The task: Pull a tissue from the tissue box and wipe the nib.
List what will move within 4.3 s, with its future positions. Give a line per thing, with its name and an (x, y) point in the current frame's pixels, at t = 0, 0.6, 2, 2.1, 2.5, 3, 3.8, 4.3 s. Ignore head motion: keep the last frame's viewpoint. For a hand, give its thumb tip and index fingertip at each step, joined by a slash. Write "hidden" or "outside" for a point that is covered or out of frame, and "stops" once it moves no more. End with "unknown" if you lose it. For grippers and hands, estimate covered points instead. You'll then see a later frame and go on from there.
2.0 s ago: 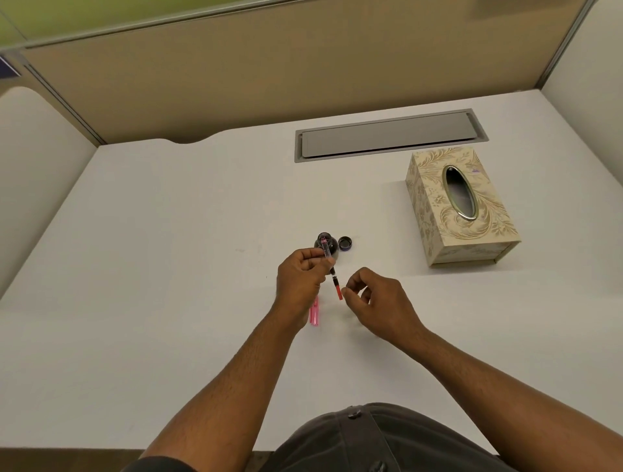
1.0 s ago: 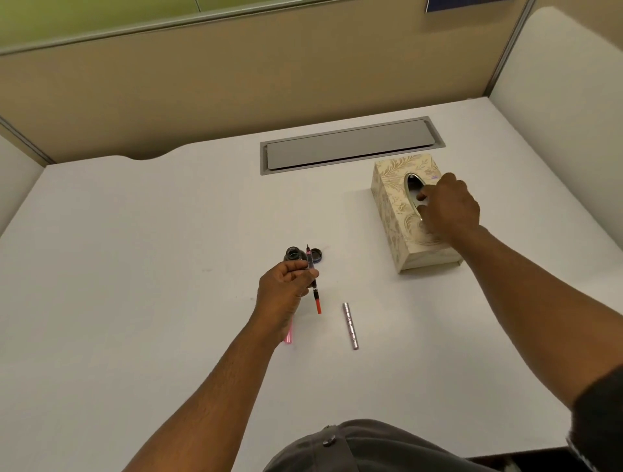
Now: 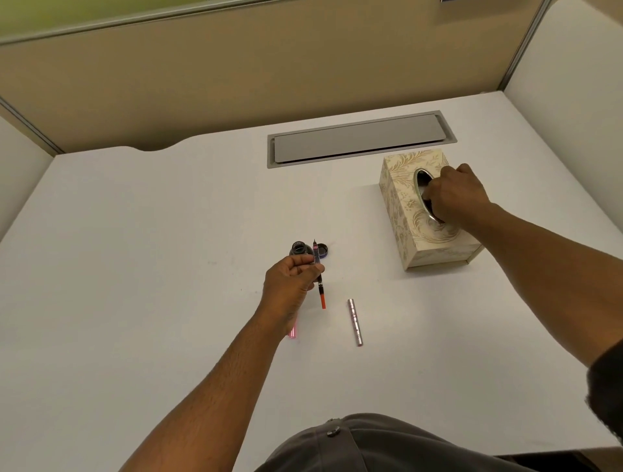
white tissue: hidden hidden hidden hidden (429, 194) (432, 188) (439, 185) (439, 184)
right hand: (436, 199)/(435, 195) (440, 207)/(437, 195) (438, 207)/(436, 196) (439, 205)/(436, 197) (434, 194)/(432, 194) (435, 183)/(436, 187) (445, 168)/(443, 172) (447, 169)/(447, 174)

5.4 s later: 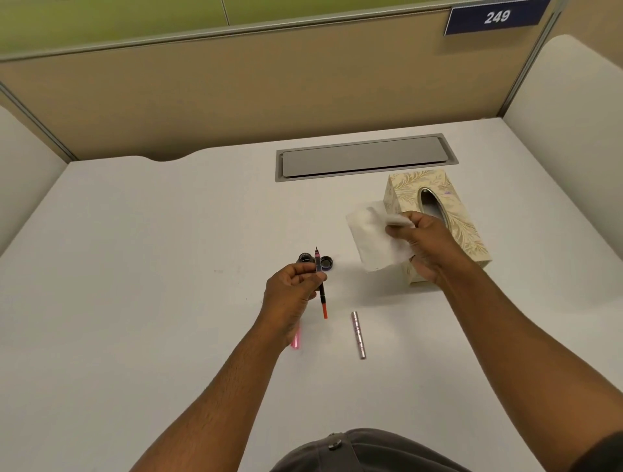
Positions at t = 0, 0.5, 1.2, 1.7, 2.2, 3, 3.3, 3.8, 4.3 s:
fountain pen nib section with ink converter: (321, 283) (321, 282) (328, 272) (330, 277) (330, 274) (335, 275) (324, 275) (325, 280) (324, 268)
white tissue: (377, 236) (373, 243) (337, 259) (338, 259) (350, 249) (342, 262) (333, 262) (344, 272) (362, 252)
left hand: (324, 275)/(317, 267) (324, 273)/(317, 265) (327, 278)/(326, 270) (331, 281)/(331, 273) (326, 282)/(327, 272) (333, 282)/(332, 274) (324, 278)/(326, 272) (323, 284)/(329, 276) (320, 276)/(321, 269)
right hand: (386, 232)/(386, 220) (374, 241)/(367, 243) (349, 267)/(331, 252) (339, 264)/(332, 260) (351, 252)/(345, 248) (356, 259)/(345, 251) (342, 276)/(331, 255) (344, 265)/(342, 268) (366, 248)/(364, 249)

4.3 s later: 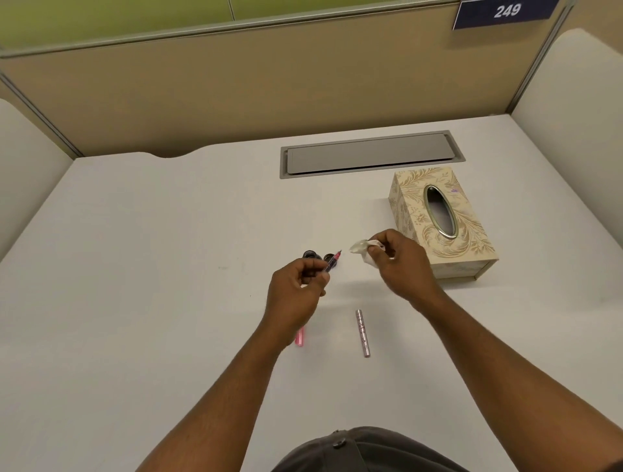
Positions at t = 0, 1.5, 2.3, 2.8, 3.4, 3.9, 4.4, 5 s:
white tissue: (367, 250) (346, 267) (353, 244) (347, 240) (350, 254) (366, 249) (351, 250) (342, 243)
left hand: (325, 274)/(326, 266) (320, 283)/(329, 273) (329, 266)/(334, 257) (330, 265)/(337, 259) (327, 271)/(333, 260) (317, 274)/(322, 264) stops
right hand: (371, 246)/(369, 247) (344, 272)/(339, 265) (356, 246)/(353, 237) (347, 253)/(341, 232) (352, 251)/(346, 255) (366, 245)/(371, 257) (348, 254)/(351, 251) (343, 250)/(350, 244)

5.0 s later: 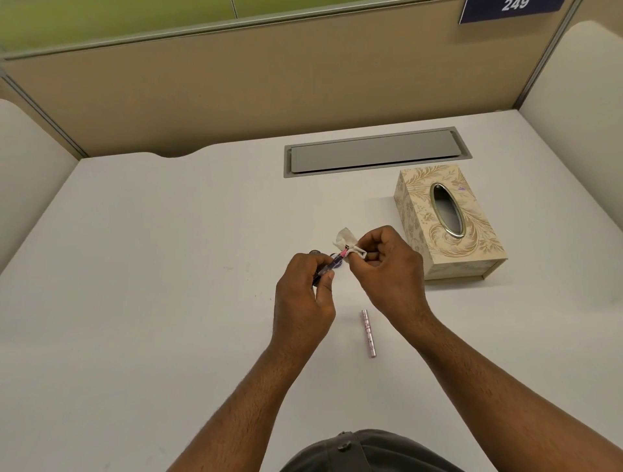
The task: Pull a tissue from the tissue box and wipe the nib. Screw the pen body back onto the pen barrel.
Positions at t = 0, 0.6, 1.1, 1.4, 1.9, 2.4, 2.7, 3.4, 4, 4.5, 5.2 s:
fountain pen nib section with ink converter: (328, 268) (318, 256) (329, 260) (331, 264) (327, 278) (321, 261) (329, 266) (314, 271) (313, 299) (318, 310) (311, 315)
white tissue: (349, 243) (353, 241) (353, 245) (347, 249) (353, 263) (359, 260) (343, 266) (356, 257) (330, 290) (315, 318) (302, 331)
left hand: (329, 271)/(330, 260) (317, 260)/(317, 253) (326, 265)/(327, 257) (328, 268)/(329, 262) (331, 277)/(334, 270) (308, 271)/(313, 263) (313, 278)/(319, 275) (314, 279)/(310, 273) (316, 288)/(324, 284) (321, 300)/(333, 293) (315, 307)/(316, 301)
right hand: (349, 250)/(356, 244) (357, 246)/(366, 242) (358, 246)/(361, 236) (349, 257)/(343, 242) (350, 263)/(344, 263) (353, 257)/(353, 256) (341, 267)/(337, 264) (355, 254)/(356, 248) (334, 290)/(333, 285) (321, 308)/(324, 310) (361, 320)/(379, 317)

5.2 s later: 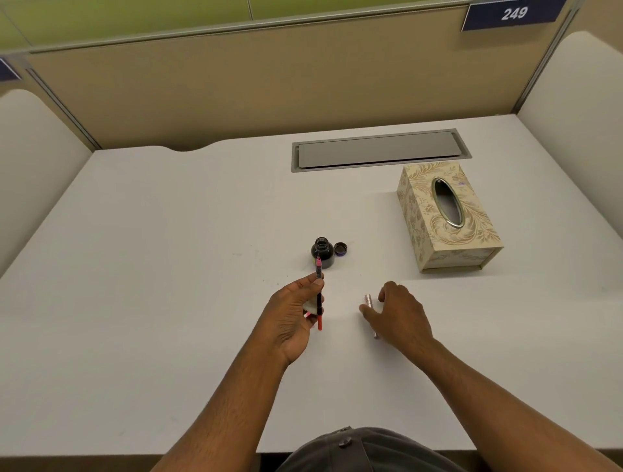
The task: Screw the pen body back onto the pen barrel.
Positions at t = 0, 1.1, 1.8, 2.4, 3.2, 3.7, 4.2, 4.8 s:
fountain pen nib section with ink converter: (319, 292) (309, 275) (318, 285) stops
silver-pink pen barrel: (372, 316) (341, 326) (341, 318) (335, 303) (333, 309) (333, 306) (339, 319) (340, 320)
white tissue: (311, 307) (297, 295) (304, 306) (310, 314) stops
left hand: (323, 285)/(324, 280) (304, 264)/(309, 267) (315, 277)/(315, 279) (325, 287)/(323, 291) stops
right hand: (365, 302)/(382, 301) (334, 318)/(336, 321) (333, 308)/(335, 316) (329, 307)/(335, 309) (327, 301)/(328, 316) (329, 307)/(330, 316) (332, 304)/(322, 319) (329, 302)/(324, 317)

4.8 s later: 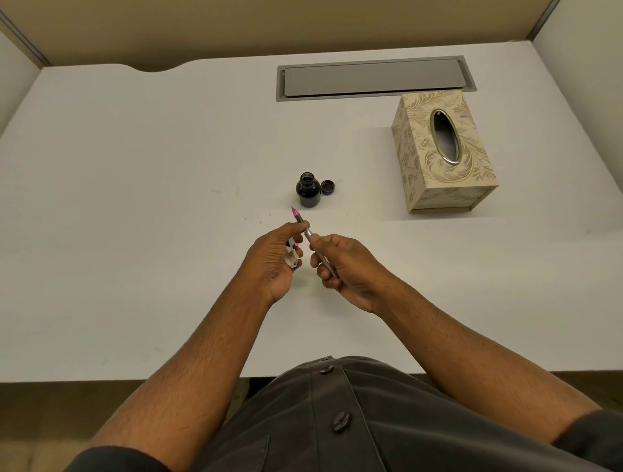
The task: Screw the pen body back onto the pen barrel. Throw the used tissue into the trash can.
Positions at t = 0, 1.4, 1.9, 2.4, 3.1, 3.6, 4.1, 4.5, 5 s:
fountain pen nib section with ink converter: (301, 221) (303, 224) (305, 229) (304, 237) (318, 248) (341, 235) stops
silver-pink pen barrel: (323, 256) (321, 264) (320, 272) (326, 264) (325, 263) (345, 262) (348, 266) stops
white tissue: (291, 254) hidden hidden hidden (299, 260) (292, 251) (326, 277) (368, 291) (417, 415)
left hand: (307, 227)/(307, 229) (309, 225)/(308, 231) (308, 232)/(313, 234) (306, 228)/(309, 245) (318, 254)/(323, 252) (312, 243)/(313, 242) (323, 241)/(336, 250) (361, 259)/(383, 265) (417, 405)/(435, 384)
right hand: (312, 237)/(307, 253) (313, 243)/(303, 258) (312, 252)/(301, 264) (323, 254)/(323, 257) (316, 257)/(330, 267) (339, 248)/(350, 256) (346, 264)/(355, 260) (365, 303)/(377, 278) (410, 418)/(421, 401)

